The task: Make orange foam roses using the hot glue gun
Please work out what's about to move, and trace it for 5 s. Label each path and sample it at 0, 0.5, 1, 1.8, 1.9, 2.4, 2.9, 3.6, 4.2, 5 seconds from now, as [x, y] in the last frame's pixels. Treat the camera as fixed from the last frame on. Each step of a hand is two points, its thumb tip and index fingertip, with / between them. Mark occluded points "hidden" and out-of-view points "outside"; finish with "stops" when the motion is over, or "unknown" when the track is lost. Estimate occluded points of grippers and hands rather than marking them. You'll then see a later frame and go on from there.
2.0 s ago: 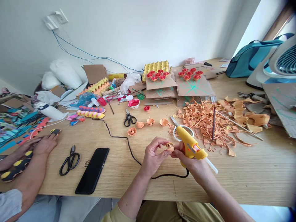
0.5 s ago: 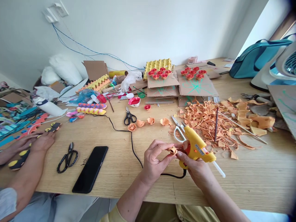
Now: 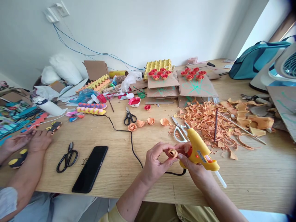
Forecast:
yellow hot glue gun: [199, 150] [199, 152] [197, 152] [194, 150] [194, 151] [195, 150] [195, 149] [193, 145] stops

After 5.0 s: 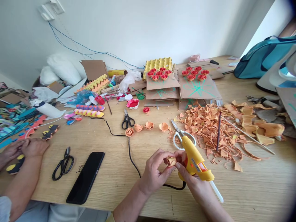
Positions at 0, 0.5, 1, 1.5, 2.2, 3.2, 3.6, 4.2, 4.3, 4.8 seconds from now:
yellow hot glue gun: [194, 160] [194, 158] [195, 155] [184, 142] [182, 142] [183, 143] [184, 147] [182, 145] stops
small orange foam rosebud: [171, 162] [171, 162] [170, 158] [166, 148] stops
left hand: [174, 167]/[175, 158] [174, 167]/[174, 160] [173, 161]/[173, 153] [167, 152]/[168, 146] [167, 153]/[166, 144] [166, 151]/[161, 140] [166, 152]/[161, 139] stops
right hand: [174, 161]/[180, 164] [175, 162]/[179, 164] [174, 160]/[181, 160] [167, 148]/[174, 149] [167, 147]/[174, 148] [167, 147]/[173, 149] stops

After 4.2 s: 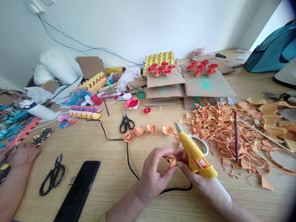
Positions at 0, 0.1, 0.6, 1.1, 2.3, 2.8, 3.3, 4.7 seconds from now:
yellow hot glue gun: [196, 157] [195, 156] [197, 157] [197, 157] [205, 148] [206, 148] [207, 146] [195, 154]
small orange foam rosebud: [172, 162] [172, 162] [173, 162] [173, 163] [183, 177] [178, 168] [176, 164] [173, 164]
left hand: [173, 165]/[172, 152] [173, 165]/[171, 152] [174, 167]/[170, 150] [175, 168]/[167, 145] [189, 185]/[185, 153] [183, 173]/[176, 147] [176, 168]/[174, 148] [175, 167]/[173, 150]
right hand: [175, 161]/[179, 162] [176, 160]/[180, 163] [176, 162]/[182, 163] [175, 162]/[182, 163] [186, 151]/[191, 153] [185, 152]/[191, 153] [187, 149]/[192, 153] [178, 163]/[181, 163]

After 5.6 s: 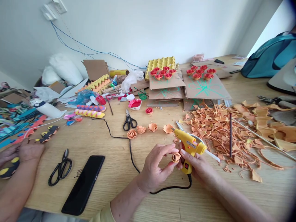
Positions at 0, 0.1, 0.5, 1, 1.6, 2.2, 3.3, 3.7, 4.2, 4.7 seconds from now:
yellow hot glue gun: [189, 146] [189, 144] [194, 143] [195, 143] [194, 153] [189, 157] [189, 159] [193, 147] [190, 147] [188, 149]
small orange foam rosebud: [176, 157] [174, 156] [172, 154] [172, 154] [164, 145] [160, 143] [159, 143] [165, 147] [173, 155] [173, 158]
left hand: [175, 162]/[176, 147] [173, 159]/[175, 146] [169, 156]/[174, 145] [170, 156]/[174, 145] [165, 149]/[160, 134] [160, 147]/[156, 133] [159, 147]/[154, 133] [165, 153]/[161, 137] [171, 161]/[172, 144] [173, 162]/[175, 149]
right hand: [181, 151]/[178, 152] [180, 151]/[179, 150] [178, 153]/[181, 151] [179, 149]/[184, 150] [182, 157]/[181, 160] [179, 163]/[176, 159] [178, 162]/[183, 170] [179, 152]/[184, 157] [177, 155]/[181, 154] [178, 156]/[178, 152]

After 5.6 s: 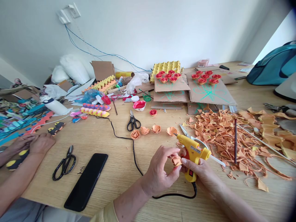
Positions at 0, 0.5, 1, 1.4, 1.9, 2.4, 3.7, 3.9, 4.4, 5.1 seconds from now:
yellow hot glue gun: [192, 152] [194, 155] [190, 158] [190, 159] [195, 150] [192, 151] stops
small orange foam rosebud: [176, 160] [163, 146] [163, 146] [163, 145] [173, 154] [176, 159] [175, 160] [175, 159] [176, 159] [174, 157]
left hand: [177, 165]/[180, 152] [163, 149]/[163, 136] [162, 148]/[163, 135] [162, 148]/[164, 134] [172, 157]/[169, 140] [176, 164]/[178, 148] [176, 163]/[179, 152] [177, 163]/[179, 150] [177, 162]/[177, 150] [174, 162]/[175, 147]
right hand: [181, 158]/[181, 155] [185, 161]/[186, 170] [182, 164]/[183, 175] [182, 167]/[182, 176] [186, 154]/[185, 155] [182, 159]/[184, 156] [181, 159]/[182, 156] [182, 159]/[182, 155] [182, 159]/[182, 154] [181, 156]/[180, 156]

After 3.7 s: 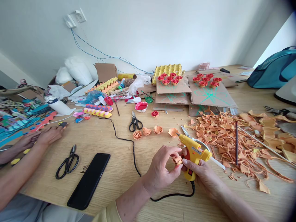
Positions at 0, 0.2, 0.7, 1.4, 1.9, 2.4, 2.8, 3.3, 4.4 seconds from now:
yellow hot glue gun: [193, 152] [194, 152] [195, 151] [194, 151] [201, 151] [203, 153] [206, 152] [201, 153] [199, 154]
small orange foam rosebud: [177, 160] [177, 159] [178, 159] [176, 157] [170, 150] [166, 146] [171, 150] [179, 158] [180, 161]
left hand: [178, 163]/[181, 152] [178, 163]/[181, 150] [179, 162]/[179, 150] [176, 162]/[177, 147] [173, 153]/[169, 140] [168, 148]/[165, 136] [171, 151]/[169, 140] [179, 160]/[180, 151] [180, 162]/[183, 154]
right hand: [183, 159]/[184, 156] [184, 159]/[184, 156] [184, 159]/[184, 155] [183, 157]/[182, 157] [188, 155]/[191, 151] [188, 159]/[193, 155] [192, 155]/[193, 151] [188, 157]/[189, 153] [186, 159]/[187, 155]

